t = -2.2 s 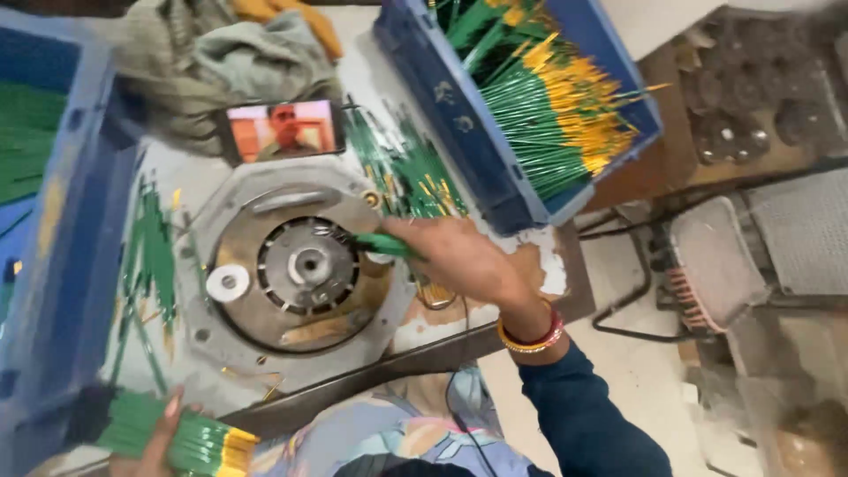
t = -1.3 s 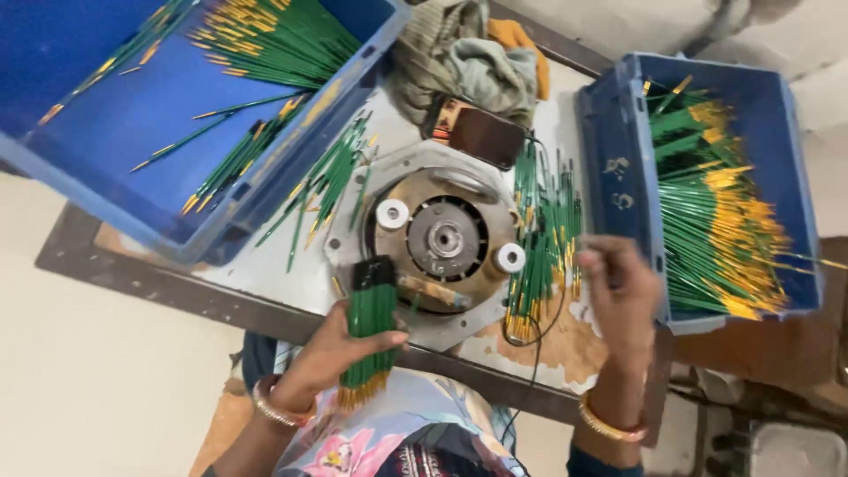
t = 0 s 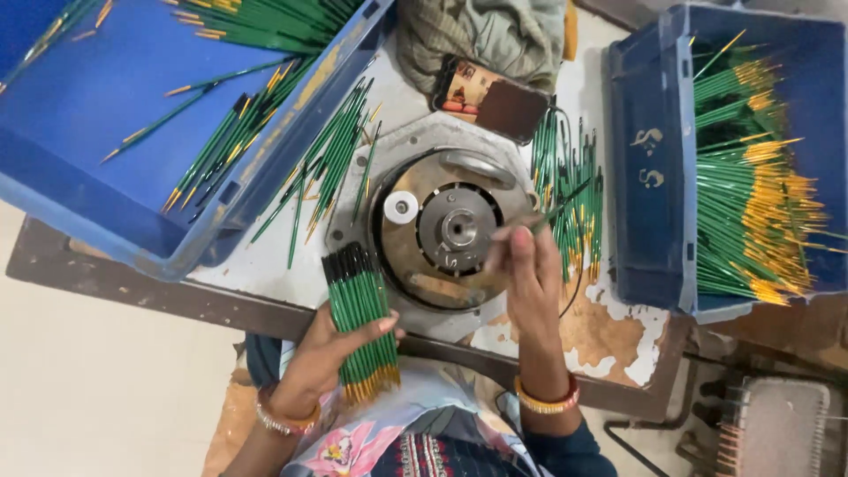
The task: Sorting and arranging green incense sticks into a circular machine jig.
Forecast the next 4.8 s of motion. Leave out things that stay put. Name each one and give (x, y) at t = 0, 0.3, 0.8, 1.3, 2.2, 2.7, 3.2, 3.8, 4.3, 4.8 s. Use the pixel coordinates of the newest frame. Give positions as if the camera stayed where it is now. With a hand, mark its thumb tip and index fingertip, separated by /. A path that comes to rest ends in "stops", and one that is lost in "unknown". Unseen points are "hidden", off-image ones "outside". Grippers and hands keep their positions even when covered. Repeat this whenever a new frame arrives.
bundle of green sticks with gold tips: (362, 323) (381, 335) (362, 320) (385, 308) (357, 329) (365, 311) (367, 312) (355, 332) (359, 313) (362, 319)
small bunch of green sticks: (546, 216) (448, 314) (490, 226) (428, 299) (499, 237) (490, 230) (437, 286) (471, 236) (503, 243) (469, 280)
left hand: (382, 320)/(380, 303) (409, 351)/(398, 334) (387, 308)/(384, 294) (404, 331)/(399, 310) (381, 319)/(378, 305) (387, 301)/(383, 290) (394, 322)/(389, 302) (372, 314)/(376, 302) (383, 306)/(381, 296) (386, 319)/(379, 298)
right hand: (492, 245)/(483, 239) (451, 313)/(453, 305) (494, 236)/(501, 229) (456, 296)/(459, 290) (490, 243)/(485, 236) (511, 259)/(508, 240) (441, 299)/(441, 283) (482, 252)/(482, 228) (507, 263)/(506, 246) (455, 291)/(450, 259)

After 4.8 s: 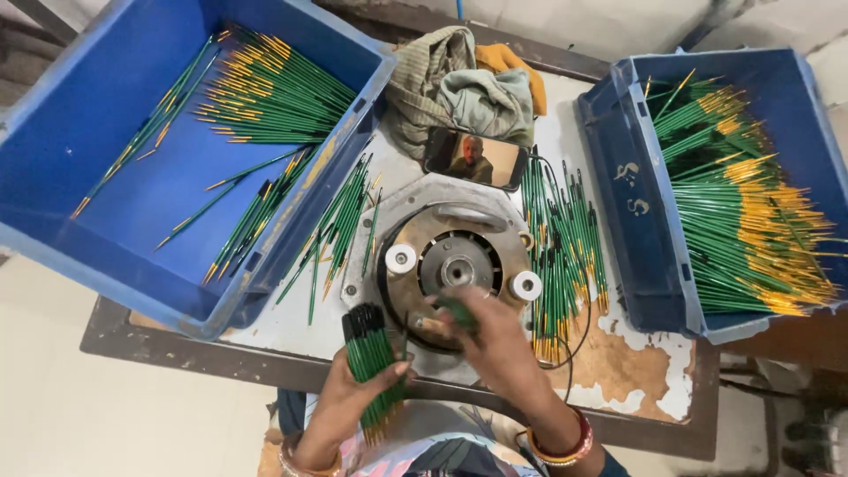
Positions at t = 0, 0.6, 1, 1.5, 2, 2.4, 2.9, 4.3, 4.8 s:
bundle of green sticks with gold tips: (372, 366) (364, 379) (366, 360) (332, 354) (341, 383) (357, 386) (333, 347) (360, 375) (378, 385)
small bunch of green sticks: (457, 313) (461, 274) (483, 322) (464, 276) (389, 271) (558, 266) (477, 273) (487, 346) (484, 311)
left hand: (394, 363)/(387, 345) (381, 357)/(380, 348) (396, 356)/(394, 345) (352, 334)/(353, 330) (360, 367)/(354, 359) (376, 367)/(373, 356) (350, 326)/(347, 319) (371, 349)/(375, 338) (410, 384)/(408, 355)
right hand: (447, 325)/(437, 296) (476, 285)/(474, 266) (477, 323)/(474, 309) (485, 297)/(483, 270) (387, 301)/(396, 285) (525, 276)/(522, 270) (484, 293)/(485, 259) (459, 356)/(454, 372) (457, 324)/(457, 321)

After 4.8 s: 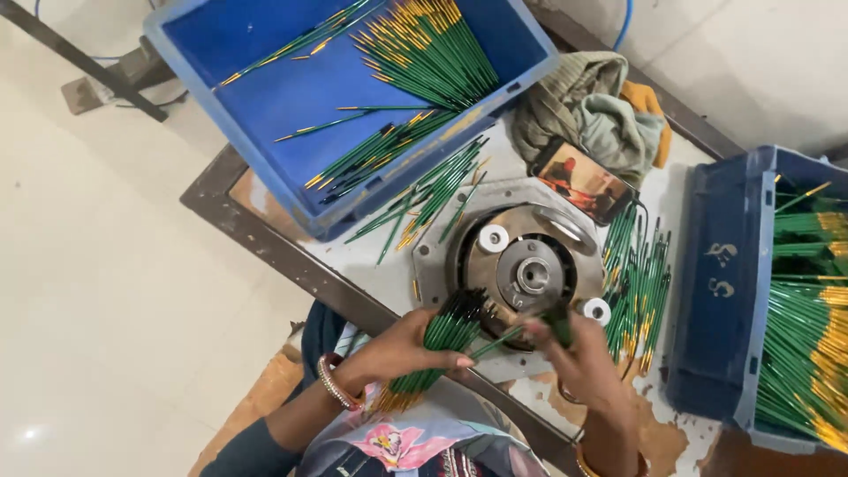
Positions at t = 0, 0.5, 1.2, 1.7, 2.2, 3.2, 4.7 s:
bundle of green sticks with gold tips: (435, 347) (418, 345) (435, 316) (417, 334) (416, 338) (411, 318) (419, 318)
small bunch of green sticks: (559, 327) (560, 298) (615, 333) (553, 315) (534, 294) (502, 243) (570, 300)
left hand: (468, 360)/(471, 334) (442, 325)/(440, 307) (459, 329)/(455, 314) (439, 345)/(438, 333) (437, 333)/(434, 324) (437, 324)/(434, 312) (444, 320)/(445, 315)
right hand: (529, 327)/(525, 324) (556, 308)/(566, 289) (579, 335)/(584, 309) (525, 319)/(532, 299) (548, 314)/(556, 293) (494, 261)/(508, 262) (559, 313)/(568, 300)

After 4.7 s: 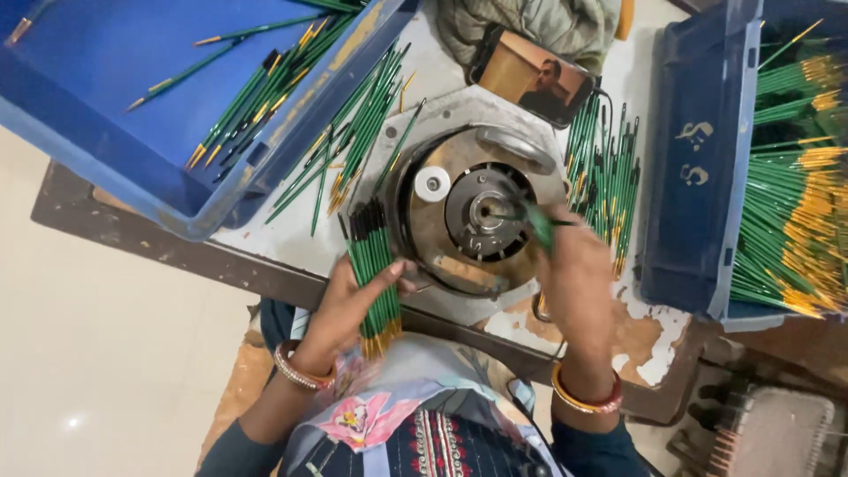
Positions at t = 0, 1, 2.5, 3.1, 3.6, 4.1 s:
bundle of green sticks with gold tips: (372, 276) (408, 302) (364, 289) (290, 189) (320, 225) (320, 252)
small bunch of green sticks: (535, 223) (502, 230) (732, 237) (774, 234) hidden hidden
left hand: (400, 273)/(401, 265) (436, 302)/(430, 278) (369, 287)/(391, 267) (313, 194)/(305, 163) (338, 237)/(317, 207) (336, 258)/(321, 228)
right hand: (525, 239)/(533, 223) (476, 257)/(479, 263) (714, 246)/(734, 237) (737, 240)/(786, 196) (761, 219)/(776, 171) (727, 220)/(761, 167)

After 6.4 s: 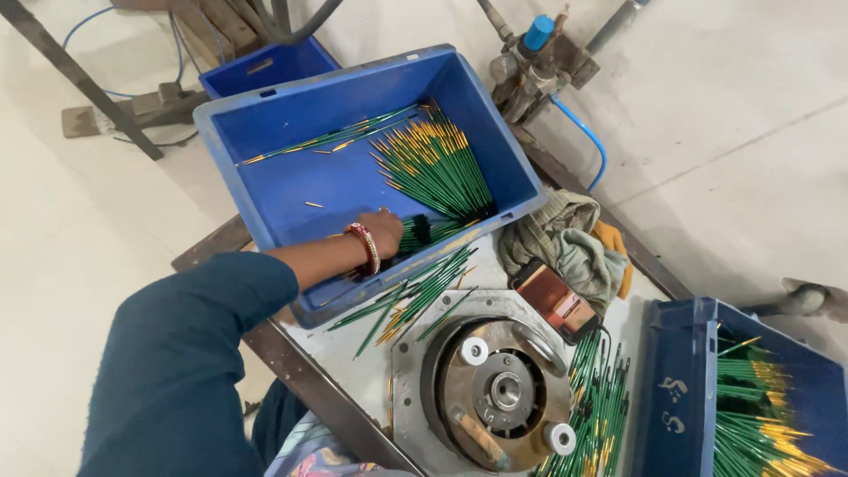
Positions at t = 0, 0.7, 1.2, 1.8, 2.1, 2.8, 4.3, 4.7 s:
thick bundle of green sticks with gold tips: (435, 166) (431, 166) (399, 189) (382, 197) (423, 167) (407, 180) (389, 153) (374, 198)
left hand: (390, 244)/(390, 233) (441, 172)/(461, 156) (427, 197)/(442, 172) (397, 219)/(406, 194) (433, 205)/(429, 174) (418, 212)/(413, 193) (410, 163)/(386, 124) (394, 203)/(385, 181)

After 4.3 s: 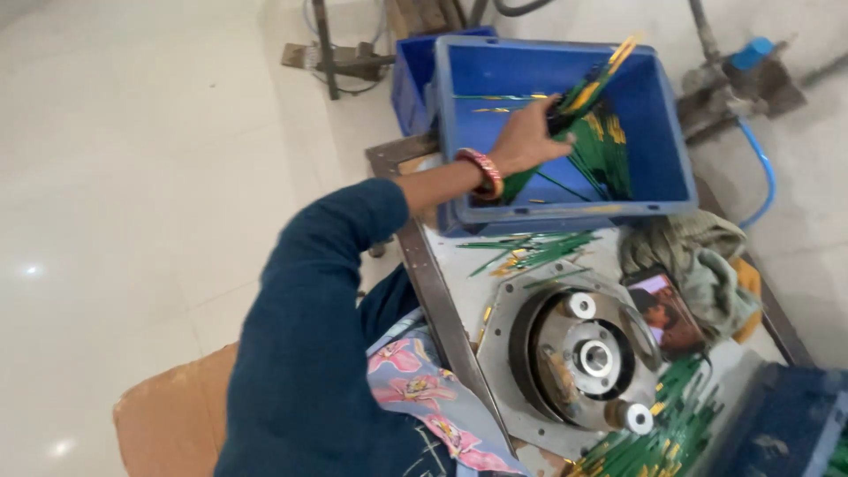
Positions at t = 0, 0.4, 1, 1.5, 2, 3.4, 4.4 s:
thick bundle of green sticks with gold tips: (550, 130) (521, 168) (559, 291) (531, 398) (510, 373) (504, 354) (494, 359)
few green sticks: hidden hidden hidden hidden hidden (560, 391) (621, 384)
left hand: (572, 141)/(561, 100) (538, 177)/(535, 155) (591, 275)/(598, 258) (551, 415)/(564, 403) (541, 388)/(555, 365) (531, 375)/(539, 342) (528, 357)/(529, 340)

